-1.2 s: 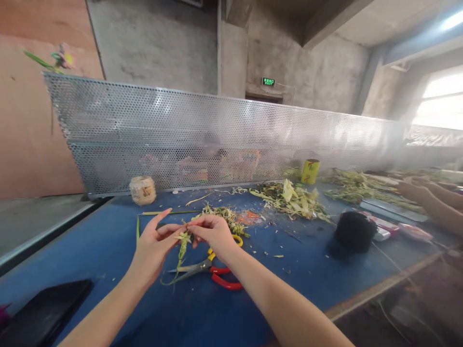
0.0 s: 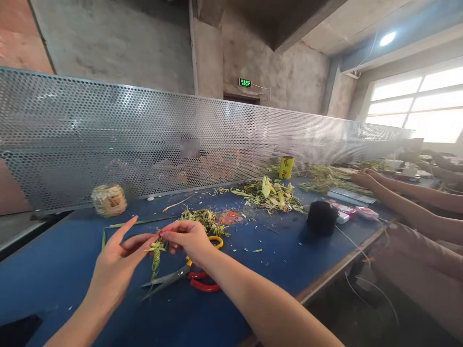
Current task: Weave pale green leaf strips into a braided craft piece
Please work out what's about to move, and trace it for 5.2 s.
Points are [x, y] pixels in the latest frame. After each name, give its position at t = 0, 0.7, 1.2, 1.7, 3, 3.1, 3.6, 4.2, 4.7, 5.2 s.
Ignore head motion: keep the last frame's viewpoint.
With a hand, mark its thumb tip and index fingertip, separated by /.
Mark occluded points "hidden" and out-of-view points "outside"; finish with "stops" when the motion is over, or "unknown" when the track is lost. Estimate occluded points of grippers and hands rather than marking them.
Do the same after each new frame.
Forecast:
braided pale green leaf piece: [156, 255] [154, 256] [165, 251] [157, 257] [168, 256] [166, 257] [167, 244] [162, 249] [163, 243] [168, 242]
left hand: [160, 238]/[137, 215] [158, 236]/[137, 216] [164, 242]/[139, 214] [153, 237]/[136, 218] [163, 244]/[152, 221] [163, 243]/[153, 221] [161, 241]/[143, 218] [156, 238]/[134, 214] [155, 237]/[132, 213] [155, 238]/[138, 216]
right hand: [161, 233]/[162, 233] [159, 233]/[165, 233] [161, 233]/[166, 225] [156, 243]/[154, 234] [163, 236]/[166, 236] [162, 237]/[165, 237] [179, 219]/[177, 224] [156, 245]/[162, 247] [162, 241]/[166, 244] [164, 241]/[159, 236]

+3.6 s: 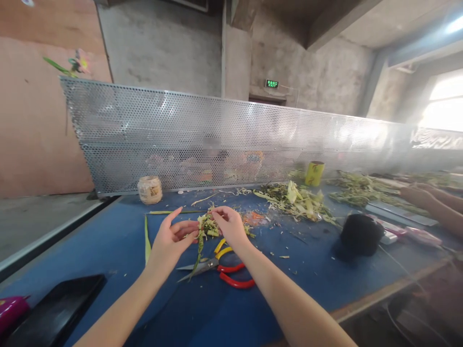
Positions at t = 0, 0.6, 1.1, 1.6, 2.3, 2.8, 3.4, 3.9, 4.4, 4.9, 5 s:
left hand: [200, 230]/[183, 208] [195, 227]/[176, 204] [194, 226]/[176, 202] [195, 227]/[181, 206] [190, 233]/[193, 220] [188, 228]/[183, 211] [192, 227]/[183, 205] [196, 227]/[185, 205] [197, 229]/[186, 207] [193, 227]/[184, 207] [193, 227]/[184, 207]
right hand: [212, 213]/[210, 217] [193, 234]/[197, 237] [198, 231]/[201, 235] [200, 231]/[195, 226] [198, 233]/[196, 233] [201, 228]/[198, 228] [201, 226]/[201, 228] [203, 228]/[199, 228] [204, 225]/[202, 226] [201, 228]/[196, 224] [200, 229]/[197, 224]

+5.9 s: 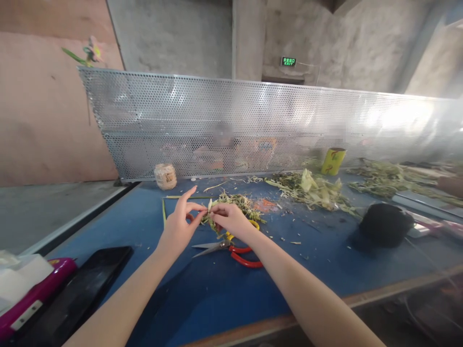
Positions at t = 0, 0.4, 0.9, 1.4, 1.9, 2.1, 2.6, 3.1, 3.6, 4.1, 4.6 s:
right hand: [210, 217]/[211, 218] [215, 213]/[215, 216] [213, 215]/[211, 220] [214, 214]/[213, 220] [211, 209]/[213, 222] [208, 213]/[210, 222] [211, 210]/[212, 216] [212, 211]/[211, 216] [209, 213]/[210, 213] [213, 209]/[215, 209] [210, 212]/[211, 215]

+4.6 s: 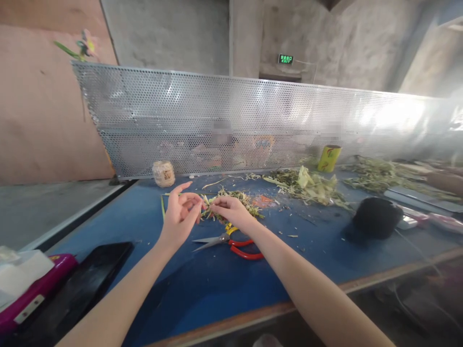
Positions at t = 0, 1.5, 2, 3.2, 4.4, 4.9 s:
braided pale green leaf piece: [208, 207] [212, 206] [211, 205] [209, 221] [215, 230] [215, 225]
left hand: [202, 203]/[191, 184] [207, 211]/[193, 181] [210, 207]/[191, 181] [205, 215]/[200, 192] [207, 221]/[204, 193] [207, 216]/[207, 187]
right hand: [210, 207]/[210, 210] [213, 207]/[214, 208] [211, 205]/[211, 207] [212, 215]/[212, 219] stops

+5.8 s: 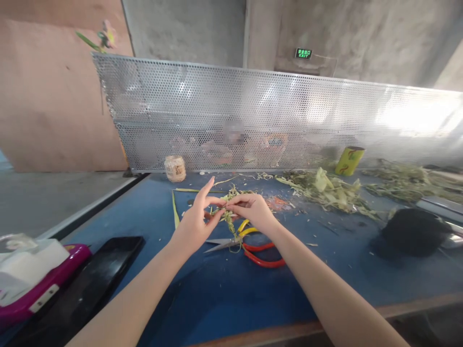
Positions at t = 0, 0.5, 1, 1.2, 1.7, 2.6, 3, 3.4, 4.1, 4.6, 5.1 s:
left hand: [222, 211]/[212, 178] [226, 207]/[207, 176] [226, 210]/[213, 178] [226, 208]/[204, 174] [222, 207]/[202, 178] [222, 205]/[191, 174] [223, 206]/[190, 173] [223, 206]/[191, 173] [220, 209]/[199, 181] [220, 210]/[209, 176] [225, 210]/[204, 179]

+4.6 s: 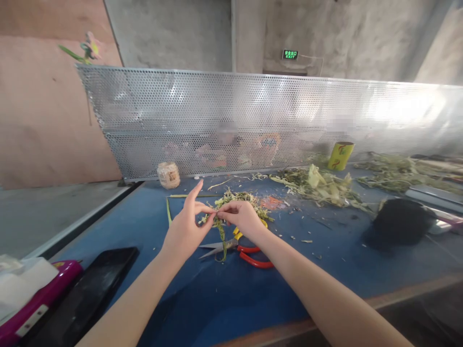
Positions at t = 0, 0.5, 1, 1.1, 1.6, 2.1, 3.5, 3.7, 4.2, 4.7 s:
braided pale green leaf piece: [221, 228] [214, 226] stops
left hand: [213, 215]/[200, 181] [217, 215]/[196, 184] [214, 214]/[197, 180] [215, 214]/[196, 179] [213, 214]/[196, 181] [218, 217]/[197, 182] [216, 213]/[190, 181] stops

